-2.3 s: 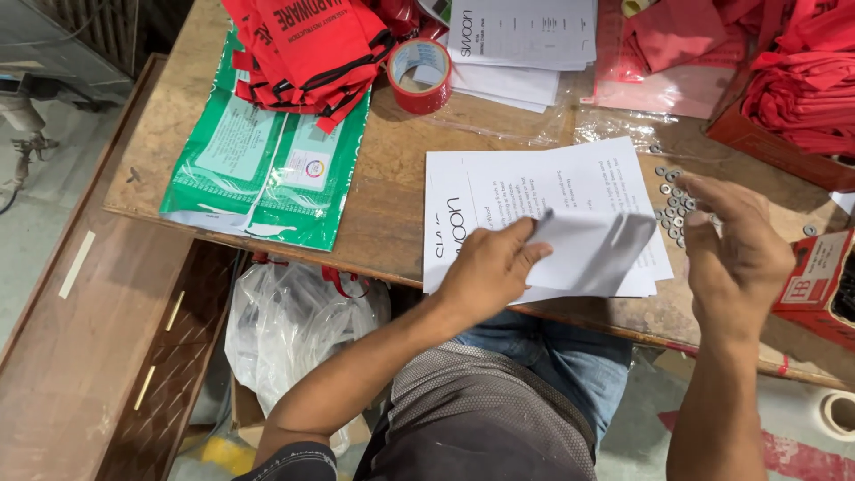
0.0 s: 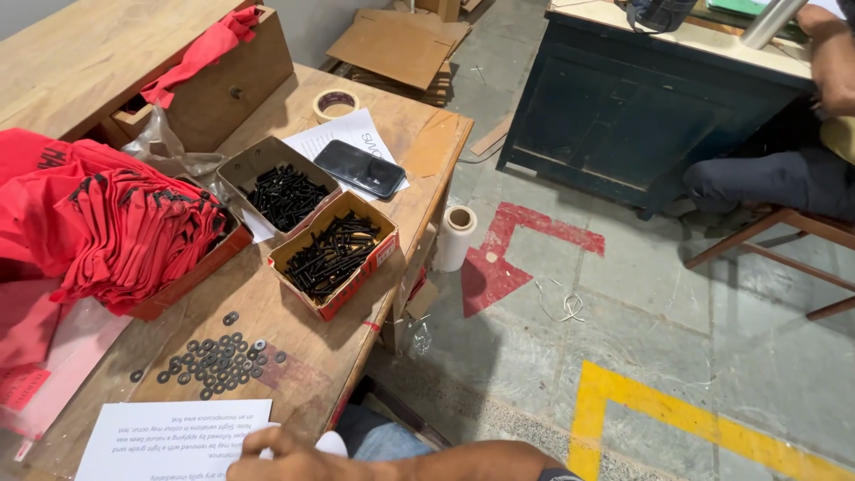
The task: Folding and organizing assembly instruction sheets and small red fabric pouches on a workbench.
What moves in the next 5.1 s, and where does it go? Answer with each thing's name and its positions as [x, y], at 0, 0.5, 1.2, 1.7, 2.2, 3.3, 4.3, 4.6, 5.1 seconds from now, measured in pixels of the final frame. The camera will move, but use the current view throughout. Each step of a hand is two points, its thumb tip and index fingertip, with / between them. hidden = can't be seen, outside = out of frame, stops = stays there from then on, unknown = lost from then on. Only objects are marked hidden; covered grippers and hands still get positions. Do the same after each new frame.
folded white instruction sheet: hidden hidden outside outside outside outside outside [210, 386] outside
red fabric hardware pouch: hidden hidden hidden hidden [47, 256] outside outside outside outside

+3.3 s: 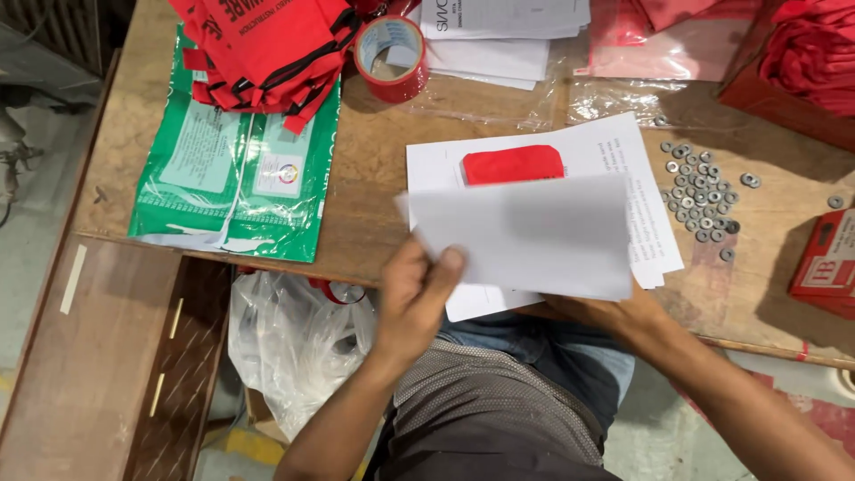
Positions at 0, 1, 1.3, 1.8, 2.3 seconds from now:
folded white instruction sheet: [524, 238] [593, 212] [709, 180] [606, 283] [644, 247]
red fabric hardware pouch: [513, 168] [513, 168] [542, 207] [556, 222] [571, 211]
left hand: [450, 250]/[461, 240] [537, 202]/[541, 188] [579, 260]/[580, 215] [583, 250]/[584, 240] [522, 281]/[514, 278]
right hand: [531, 290]/[527, 253] [627, 230]/[707, 135] [703, 219]/[691, 193] [596, 257]/[589, 246] [620, 233]/[611, 225]

